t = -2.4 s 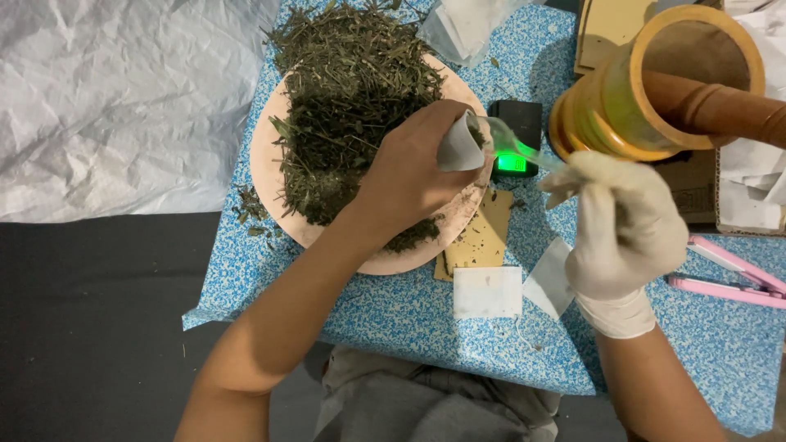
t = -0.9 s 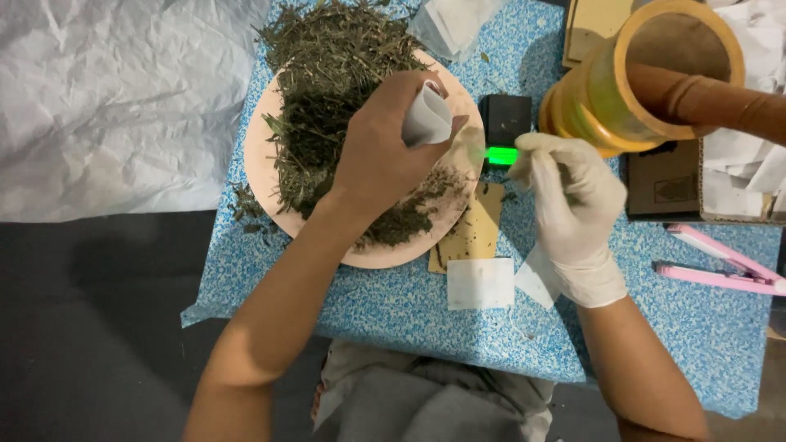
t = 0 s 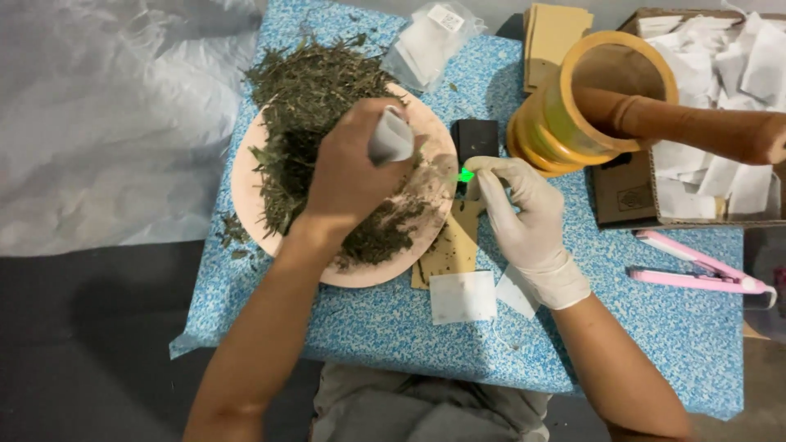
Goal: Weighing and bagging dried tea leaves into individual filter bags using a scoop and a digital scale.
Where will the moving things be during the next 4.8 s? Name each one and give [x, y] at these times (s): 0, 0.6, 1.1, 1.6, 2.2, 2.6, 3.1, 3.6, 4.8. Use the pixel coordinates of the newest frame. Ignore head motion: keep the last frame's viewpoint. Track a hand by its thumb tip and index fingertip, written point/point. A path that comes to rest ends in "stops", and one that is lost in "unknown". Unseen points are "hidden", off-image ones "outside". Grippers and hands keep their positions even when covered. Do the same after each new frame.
clear plastic spoon: [450, 172] [455, 182] [453, 183] [423, 194] [423, 199] [430, 195] [433, 191] [433, 191] [437, 185]
white filter bag: [391, 139] [379, 140] [394, 151] [336, 229] [354, 221] [353, 219] [355, 213] [368, 203] [361, 196]
left hand: [423, 148]/[406, 120] [411, 142]/[394, 120] [420, 161]/[409, 137] [351, 239]/[340, 210] [367, 232]/[355, 205] [368, 232]/[358, 205] [367, 230]/[361, 202] [382, 222]/[376, 190] [375, 193]/[372, 174]
right hand: [480, 170]/[471, 192] [488, 170]/[483, 188] [486, 172]/[479, 187] [468, 176]/[455, 186] [463, 182]/[450, 189] [478, 176]/[464, 179] [482, 175]/[468, 179] [482, 176]/[470, 180] [479, 174]/[466, 191]

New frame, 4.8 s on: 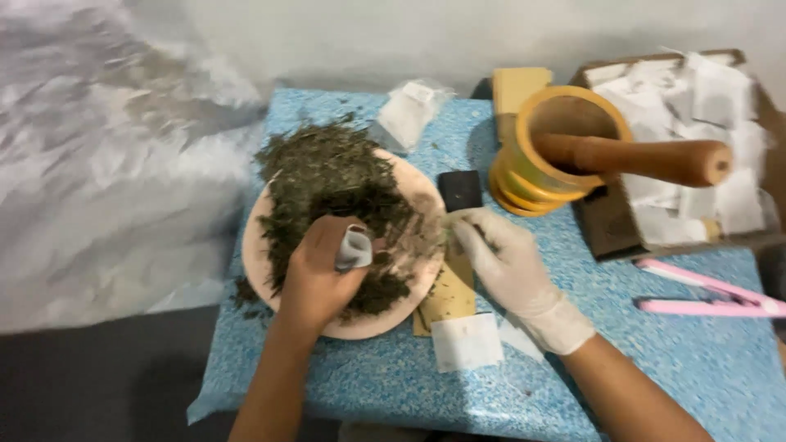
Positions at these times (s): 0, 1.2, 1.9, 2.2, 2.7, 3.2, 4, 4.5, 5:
clear plastic spoon: [420, 233] [419, 235] [444, 208] [429, 225] [390, 243] hidden hidden hidden hidden
white filter bag: [354, 249] [347, 264] [401, 234] [396, 231] [343, 220] [475, 213] [464, 177] stops
left hand: [367, 246]/[362, 228] [356, 267]/[354, 261] [435, 238]/[414, 239] [428, 233]/[410, 234] [361, 201]/[391, 162] [484, 219]/[509, 178] [452, 176]/[440, 168] [451, 181]/[440, 165] [453, 193]/[441, 170]
right hand: [457, 219]/[448, 237] [462, 202]/[444, 211] [521, 210]/[502, 202] [505, 253]/[486, 237] [423, 245]/[419, 234] [494, 223]/[490, 217] [483, 200]/[488, 182] [487, 199]/[478, 184] [496, 207]/[489, 186]

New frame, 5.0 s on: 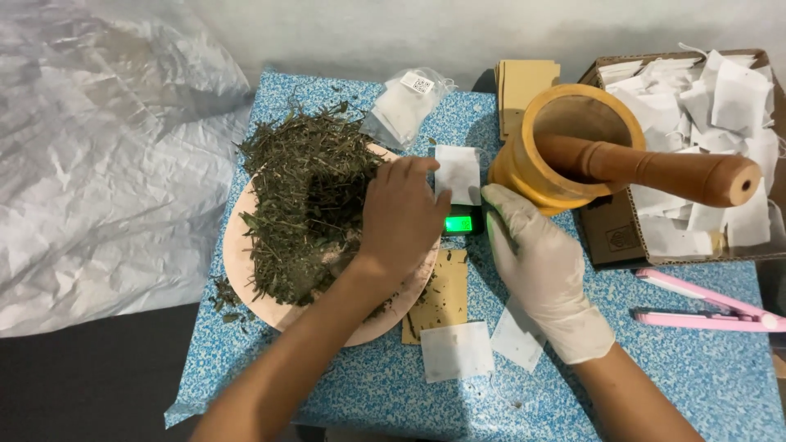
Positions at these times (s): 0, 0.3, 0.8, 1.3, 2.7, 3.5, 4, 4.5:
white filter bag: [458, 174] [458, 174] [458, 174] [458, 174] [458, 177] [608, 308] [723, 262] [744, 86]
left hand: [447, 193]/[435, 169] [442, 220]/[443, 192] [436, 220]/[435, 201] [436, 220]/[435, 202] [448, 225]/[441, 195] [594, 307]/[581, 286] [724, 257]/[700, 257] [771, 175]/[742, 100]
right hand: [492, 212]/[485, 189] [494, 222]/[493, 199] [505, 220]/[504, 200] [503, 221]/[502, 203] [472, 235]/[473, 202] [652, 334]/[662, 314] [729, 279]/[709, 267] [751, 97]/[748, 104]

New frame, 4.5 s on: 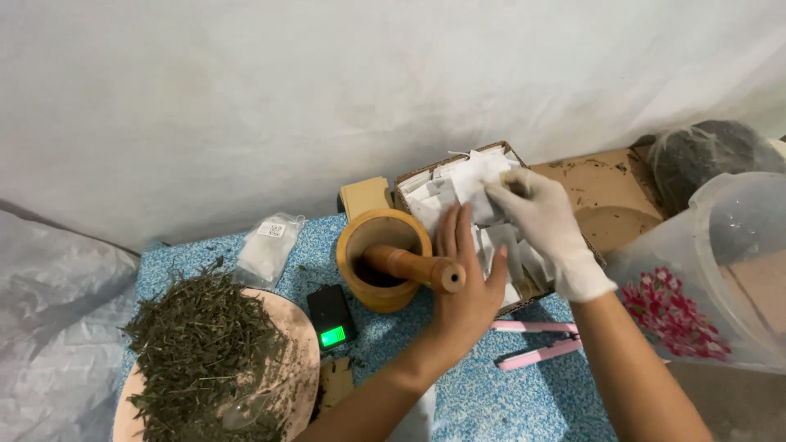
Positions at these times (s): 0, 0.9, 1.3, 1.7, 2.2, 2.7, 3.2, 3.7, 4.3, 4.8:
white filter bag: [476, 184] [467, 199] [467, 199] [467, 199] [467, 199] [467, 199] [467, 199] [467, 199] hidden hidden
white filter bag: [418, 415] [418, 415] [418, 415] [418, 415] [404, 391] [310, 386] [310, 396] [312, 411] [272, 424] [212, 390]
left hand: [501, 247]/[465, 202] [500, 305]/[496, 267] [404, 376]/[404, 360] [353, 360]/[355, 341] [364, 380]/[360, 352] [298, 382]/[304, 372] [305, 393]/[296, 393] [309, 404]/[300, 407] [314, 425]/[302, 393] [237, 380]/[234, 369]
right hand: [484, 190]/[490, 191] [500, 256]/[498, 236] [415, 353]/[407, 339] [394, 365]/[403, 354] [392, 395]/[399, 369] [308, 400]/[298, 348] [317, 394]/[313, 380] [319, 413]/[319, 404] [265, 439]/[259, 424] [249, 400]/[240, 387]

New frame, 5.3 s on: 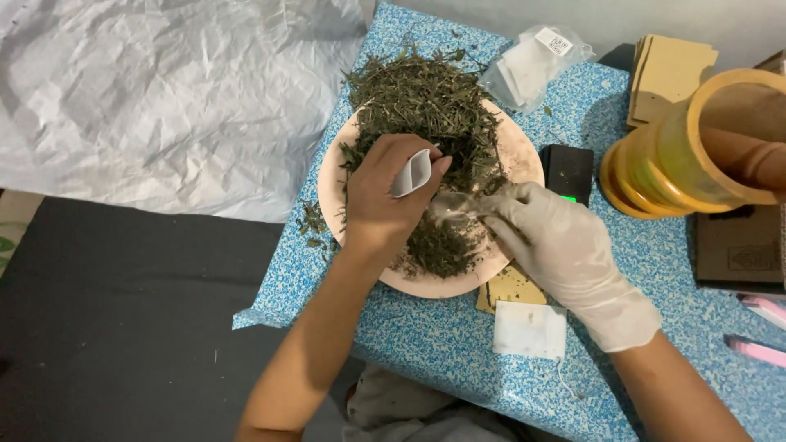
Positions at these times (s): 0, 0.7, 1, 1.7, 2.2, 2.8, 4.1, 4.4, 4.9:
clear plastic spoon: [472, 209] [463, 230] [483, 227] [515, 208] [492, 207] [496, 199] [513, 201] [500, 219] [478, 229]
white filter bag: [413, 173] [423, 264] [442, 243] [461, 210] [471, 216] [463, 208] [415, 189] [423, 254] [442, 258]
left hand: [442, 162]/[440, 155] [417, 267]/[429, 251] [432, 244]/[451, 222] [468, 209]/[474, 185] [452, 217]/[480, 197] [481, 220]/[478, 184] [455, 184]/[434, 145] [430, 258]/[427, 254] [438, 271]/[443, 259]
right hand: [489, 219]/[493, 212] [499, 243]/[494, 237] [509, 235]/[504, 223] [549, 226]/[547, 200] [501, 200]/[521, 201] [538, 178]/[578, 192] [598, 169]/[536, 160] [536, 212]/[527, 204] [492, 237]/[522, 211]

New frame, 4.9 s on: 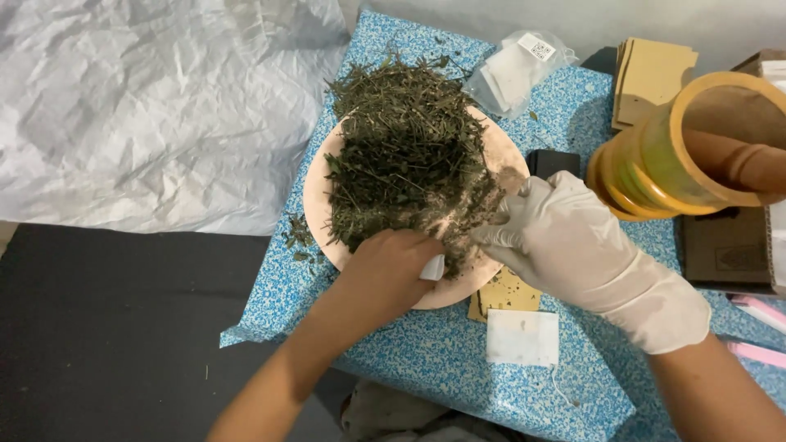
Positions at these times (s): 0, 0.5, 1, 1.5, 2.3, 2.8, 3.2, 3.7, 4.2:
clear plastic spoon: [467, 238] [518, 214] [517, 207] [490, 200] [481, 206] [450, 221] [440, 225] hidden hidden
white filter bag: [432, 268] [454, 200] [463, 214] [469, 210] [413, 175] [414, 172] [531, 262] [571, 155] [579, 155]
left hand: [429, 282]/[434, 269] [459, 217]/[459, 192] [469, 232]/[480, 193] [478, 225]/[485, 192] [435, 144]/[443, 143] [413, 132]/[456, 122] [557, 261]/[567, 238] [573, 144]/[566, 136] [563, 177]/[563, 148]
right hand: [481, 246]/[510, 219] [539, 227]/[539, 209] [530, 213]/[547, 188] [551, 171]/[558, 211] [507, 206]/[527, 185] [481, 242]/[478, 197] [527, 277]/[521, 271] [634, 228]/[632, 211] [578, 238]/[600, 200]

